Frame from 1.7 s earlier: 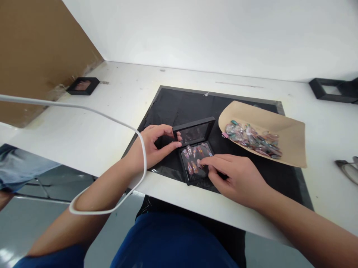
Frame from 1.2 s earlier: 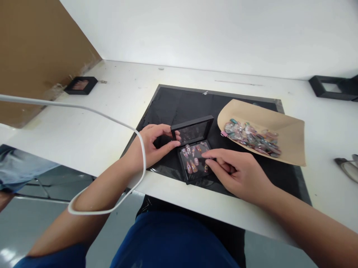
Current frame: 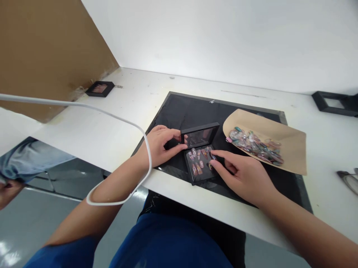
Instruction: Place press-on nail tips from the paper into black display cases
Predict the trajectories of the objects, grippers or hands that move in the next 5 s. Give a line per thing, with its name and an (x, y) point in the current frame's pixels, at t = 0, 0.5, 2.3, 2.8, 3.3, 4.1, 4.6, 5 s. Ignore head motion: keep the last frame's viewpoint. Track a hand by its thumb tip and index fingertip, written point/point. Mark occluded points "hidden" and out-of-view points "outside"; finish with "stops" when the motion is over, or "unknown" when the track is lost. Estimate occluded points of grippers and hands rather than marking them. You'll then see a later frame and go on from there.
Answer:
black display case filled with pink nail tips: (200, 155) (205, 155) (54, 66) (97, 87) (96, 86) stops
left hand: (186, 146)/(183, 141) (182, 152)/(193, 155) (55, 68)/(43, 62) (101, 91)/(95, 85) (108, 93)/(93, 80) (192, 85)/(192, 77) (186, 88)/(183, 81) (181, 81)/(187, 82)
right hand: (213, 163)/(210, 153) (218, 164)/(215, 144) (211, 173)/(206, 163) unknown

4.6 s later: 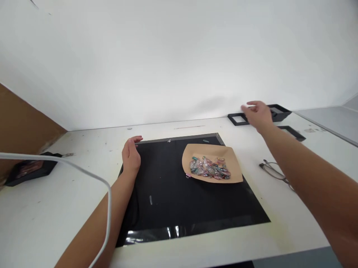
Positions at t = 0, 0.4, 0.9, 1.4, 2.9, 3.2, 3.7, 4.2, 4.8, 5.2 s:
black hinged display case with clear film: (238, 119) (237, 120) (255, 84) (176, 212) (180, 212) (183, 203) (177, 209) (156, 200) (162, 186) (164, 181)
left hand: (144, 142)/(140, 136) (137, 142)/(143, 138) (149, 147)/(146, 138) (172, 206)/(174, 200) (193, 228)/(176, 175) (194, 243)/(184, 174) unknown
right hand: (241, 108)/(240, 106) (235, 123)/(237, 119) (255, 98)/(258, 98) (188, 220)/(179, 219) (174, 208)/(178, 170) (179, 197)/(179, 169) (192, 204)/(175, 172) (190, 202)/(180, 193) (175, 196)/(175, 199) (213, 170)/(211, 163)

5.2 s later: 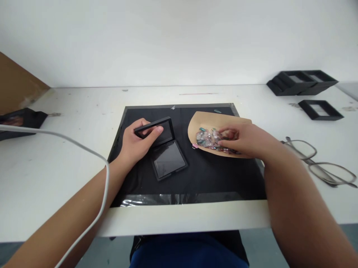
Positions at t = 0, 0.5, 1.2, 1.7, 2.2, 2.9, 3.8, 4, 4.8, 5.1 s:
black hinged display case with clear film: (164, 149) (168, 151) (171, 153) (168, 146) stops
gray decorated press-on nail tip: hidden (219, 126) (224, 116) (188, 167) hidden hidden hidden hidden hidden hidden
left hand: (160, 128)/(144, 136) (165, 134)/(152, 140) (161, 135)/(152, 121) (186, 172)/(177, 166) unknown
right hand: (221, 142)/(219, 135) (219, 128)/(216, 126) (229, 119)/(231, 112) (193, 162)/(189, 157) (182, 165)/(173, 158) (210, 134)/(207, 130) (216, 130)/(218, 131) (214, 130)/(217, 130) (215, 126)/(214, 119) (210, 138)/(204, 133)

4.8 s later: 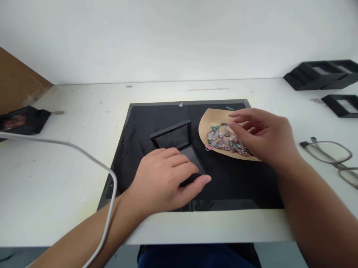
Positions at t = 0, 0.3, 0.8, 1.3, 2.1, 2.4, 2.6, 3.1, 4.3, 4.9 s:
press-on nail tip with silver ornament: hidden hidden hidden (228, 129) (239, 127) (232, 130) (232, 129) (230, 130) (204, 165) (195, 160)
left hand: (207, 176)/(196, 173) (202, 169)/(193, 170) (201, 168)/(194, 170) (195, 161)/(197, 157) (196, 163)/(198, 164) (198, 163)/(198, 164) (199, 164)/(200, 165) (199, 167)/(201, 167) (210, 186)/(211, 173) (200, 180)/(179, 185)
right hand: (230, 124)/(229, 116) (224, 138)/(217, 131) (222, 139)/(217, 140) (231, 131)/(226, 129) (241, 122)/(238, 123) (234, 128)/(232, 129) (235, 127)/(234, 128) (237, 129)/(233, 134) (209, 166)/(206, 171) (200, 160)/(199, 161)

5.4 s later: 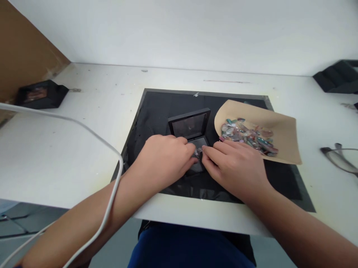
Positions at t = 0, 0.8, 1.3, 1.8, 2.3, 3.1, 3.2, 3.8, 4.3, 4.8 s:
press-on nail tip with white ornament: hidden hidden hidden hidden hidden hidden (234, 132) (257, 114) (277, 108) (244, 164)
left hand: (192, 157)/(184, 157) (181, 150)/(189, 152) (189, 155)/(187, 154) (173, 156)/(179, 163) (210, 169)/(190, 169) (222, 188)/(215, 183) (222, 188)/(215, 184) (223, 187)/(221, 182) (223, 181)/(218, 177) (232, 173)/(242, 136)
right hand: (207, 151)/(208, 156) (203, 156)/(202, 153) (201, 152)/(202, 155) (202, 152)/(198, 152) (206, 153)/(206, 154) (236, 133)/(231, 133) (237, 134)/(232, 135) (257, 118)/(253, 119) (279, 111)/(271, 113) (235, 158)/(236, 164)

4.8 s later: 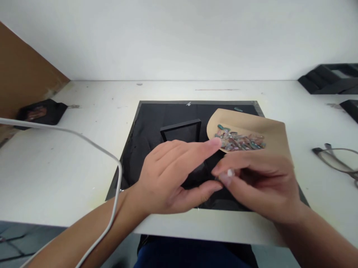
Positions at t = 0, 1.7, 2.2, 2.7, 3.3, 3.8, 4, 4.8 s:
gray decorated press-on nail tip: hidden hidden hidden (177, 160) (178, 169) (176, 161) (177, 161) (174, 159)
press-on nail tip with white ornament: (229, 173) (216, 192) (197, 160) (194, 157) (193, 156) (194, 157) (193, 159) (186, 154)
right hand: (222, 167)/(222, 174) (216, 194)/(219, 200) (197, 160)/(200, 164) (194, 160)/(196, 162) (197, 160)/(198, 162) (199, 158)/(199, 163) (199, 158)/(199, 162) (190, 158)/(192, 161)

